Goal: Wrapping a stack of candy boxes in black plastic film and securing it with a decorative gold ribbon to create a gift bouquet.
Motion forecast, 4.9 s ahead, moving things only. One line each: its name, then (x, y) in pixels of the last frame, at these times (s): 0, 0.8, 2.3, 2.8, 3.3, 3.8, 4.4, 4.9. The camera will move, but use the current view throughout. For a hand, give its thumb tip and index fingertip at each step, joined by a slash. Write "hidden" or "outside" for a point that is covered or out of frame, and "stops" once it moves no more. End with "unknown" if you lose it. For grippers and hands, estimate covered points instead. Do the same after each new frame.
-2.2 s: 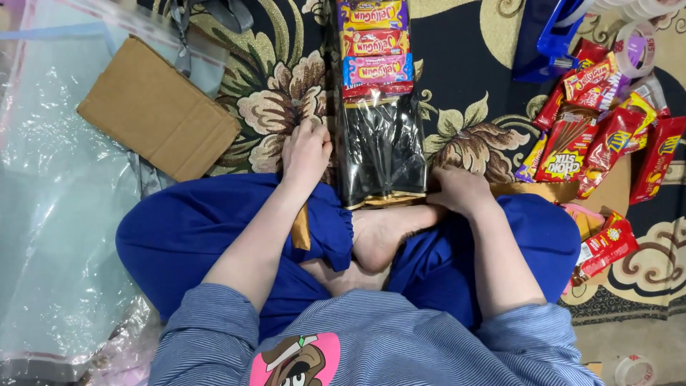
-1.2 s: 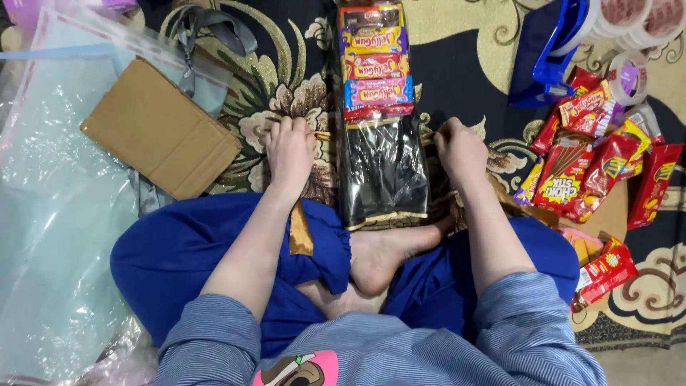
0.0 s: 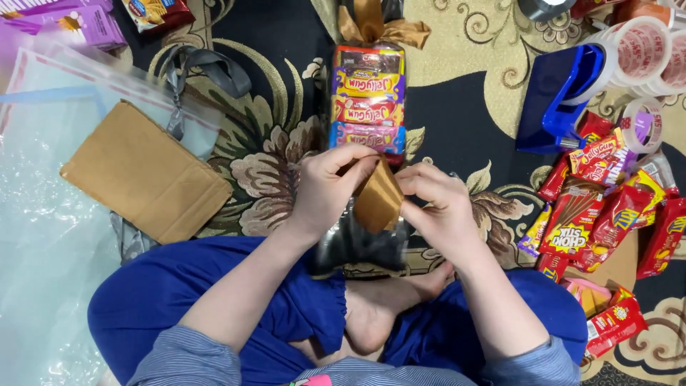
candy stack wrapped in black film: (368, 107) (368, 107) (368, 107) (382, 110) (384, 110) stops
gold satin ribbon: (378, 195) (387, 208) (383, 182) (379, 169) stops
left hand: (374, 160)/(379, 160) (382, 177)/(391, 181) (381, 178)/(398, 184) (296, 134)/(306, 161) (293, 134)/(304, 149) (323, 158)/(328, 145) (332, 160)/(325, 158) (339, 165)/(335, 162)
right hand: (390, 194)/(388, 194) (381, 196)/(385, 191) (409, 174)/(399, 145) (464, 143)/(464, 134) (473, 144)/(474, 131) (425, 162)/(427, 152) (429, 178)/(430, 163) (423, 172)/(422, 171)

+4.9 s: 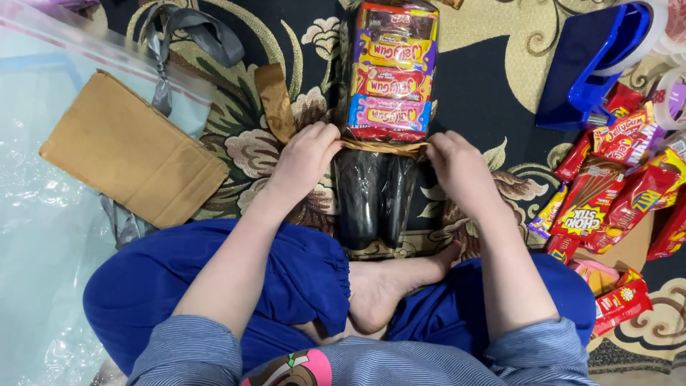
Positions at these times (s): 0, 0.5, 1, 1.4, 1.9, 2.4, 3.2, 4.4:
candy stack wrapped in black film: (392, 80) (396, 78) (394, 88) (393, 85) (394, 78) (395, 90) (397, 121) (395, 121)
gold satin ribbon: (383, 147) (388, 142) (379, 154) (383, 154) (383, 148) (386, 152) (385, 175) (385, 180)
left hand: (342, 144)/(338, 141) (316, 147)/(316, 144) (311, 148)/(317, 139) (337, 155)/(342, 150) (341, 148)/(345, 144) (322, 154)/(329, 149) (323, 176)/(316, 177) (345, 179)/(346, 179)
right hand: (429, 152)/(428, 152) (472, 149)/(471, 147) (444, 164)/(442, 127) (436, 151)/(429, 144) (427, 153)/(423, 151) (453, 152)/(451, 152) (456, 179)/(454, 169) (424, 189)/(422, 186)

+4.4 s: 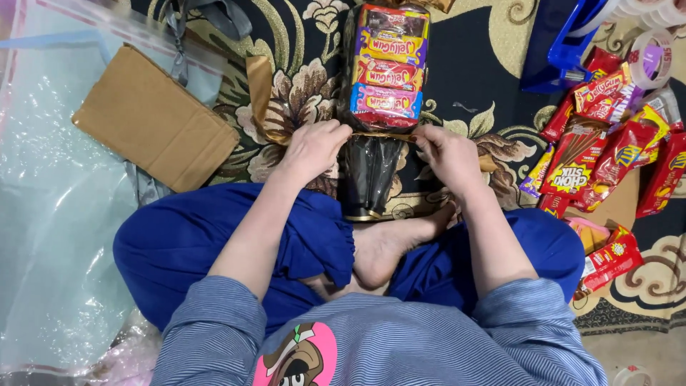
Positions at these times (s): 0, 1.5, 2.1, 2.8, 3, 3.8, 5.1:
candy stack wrapped in black film: (388, 73) (393, 86) (403, 109) (410, 94) (406, 96) stops
gold satin ribbon: (382, 135) (349, 135) (363, 156) (364, 143) (365, 151) (363, 160) (368, 162)
left hand: (345, 135)/(346, 136) (308, 89)/(315, 91) (351, 132)/(352, 131) (360, 153)/(370, 149) (348, 149)/(374, 139) (349, 146)/(374, 143) (358, 151)/(379, 129)
right hand: (419, 141)/(417, 139) (384, 178)/(391, 182) (400, 176)/(411, 186) (386, 137)/(367, 125) (380, 151)/(392, 145) (367, 163)/(372, 162) (380, 141)/(375, 134)

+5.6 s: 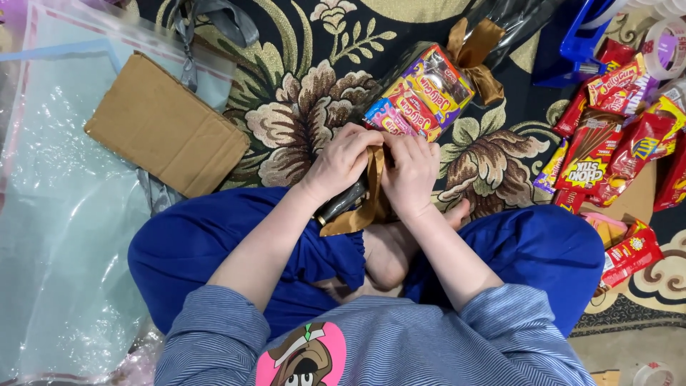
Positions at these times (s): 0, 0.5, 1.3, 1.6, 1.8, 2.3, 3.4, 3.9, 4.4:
candy stack wrapped in black film: (418, 103) (425, 103) (431, 107) (433, 106) (434, 106) (429, 106) (434, 107) (438, 108) (439, 111)
gold satin ribbon: (375, 169) (379, 172) (393, 171) (396, 171) (397, 166) (387, 161) (391, 158) (393, 153) (396, 161)
left hand: (364, 146)/(386, 136) (367, 142)/(391, 149) (378, 150)/(388, 156) (380, 151)/(390, 161) (382, 154)/(389, 161) (373, 150)/(381, 132) (375, 151)/(364, 152) (372, 149)/(368, 149) (357, 144)/(359, 145)
right hand: (384, 144)/(381, 136) (389, 152)/(390, 143) (410, 167)/(416, 166) (423, 177)/(416, 165) (432, 176)/(430, 169) (428, 184)/(433, 171) (490, 162)/(485, 162) (496, 160)/(488, 161) (474, 191)/(475, 191)

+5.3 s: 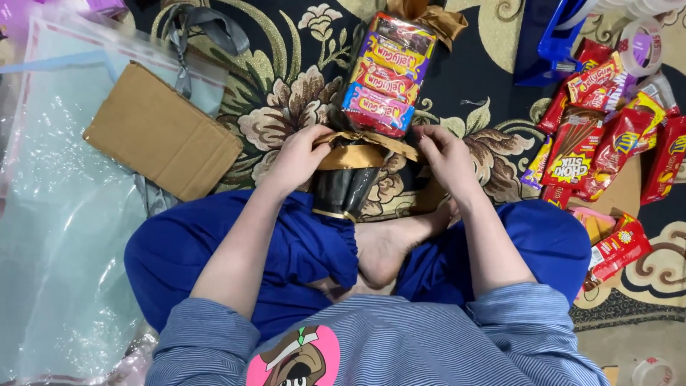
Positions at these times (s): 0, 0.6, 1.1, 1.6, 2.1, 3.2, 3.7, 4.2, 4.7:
gold satin ribbon: (362, 140) (370, 143) (374, 143) (385, 144) (393, 135) (382, 141) (383, 140) (375, 139) (382, 138)
left hand: (329, 149)/(332, 134) (297, 138)/(307, 131) (331, 130)/(336, 137) (374, 135)/(382, 138) (381, 141)/(393, 136) (387, 147)/(386, 145) (382, 139)/(383, 141) (376, 138)/(379, 132) (382, 141)/(384, 138)
right hand: (418, 143)/(413, 133) (422, 161)/(425, 151) (435, 158)/(436, 160) (393, 145)/(398, 141) (397, 134)/(398, 129) (386, 144)/(387, 130) (387, 146)/(390, 134) (380, 152)/(379, 147) (384, 141)/(387, 135)

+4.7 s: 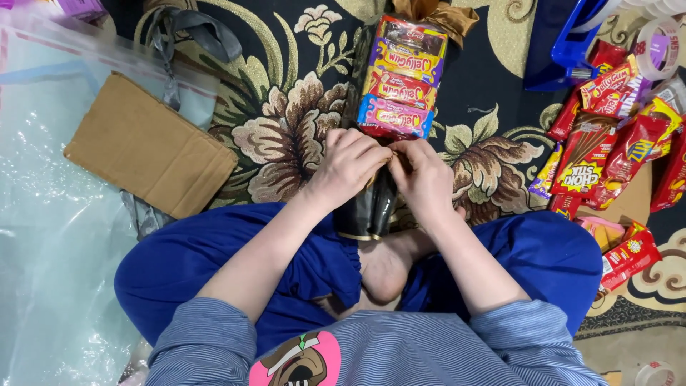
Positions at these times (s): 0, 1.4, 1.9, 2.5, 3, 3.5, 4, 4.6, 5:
candy stack wrapped in black film: (402, 86) (412, 92) (411, 91) (417, 90) (398, 99) (392, 90) (386, 87) (303, 131) (238, 181)
gold satin ribbon: (388, 153) (395, 156) (395, 154) (397, 152) (362, 152) (360, 141) (332, 123) (204, 126) (140, 176)
left hand: (388, 157)/(389, 155) (357, 158)/(360, 154) (353, 144)/(358, 145) (371, 175)/(357, 173) (358, 175)/(344, 154) (357, 189)/(362, 160) (401, 172)/(379, 166) (253, 153)/(234, 155) (190, 190)/(187, 190)
right hand: (389, 156)/(392, 150) (437, 157)/(436, 158) (433, 161)/(434, 161) (455, 161)/(454, 159) (443, 112)/(440, 124) (406, 88)/(423, 99) (422, 79)/(452, 93) (406, 217)/(406, 212) (460, 230)/(464, 212)

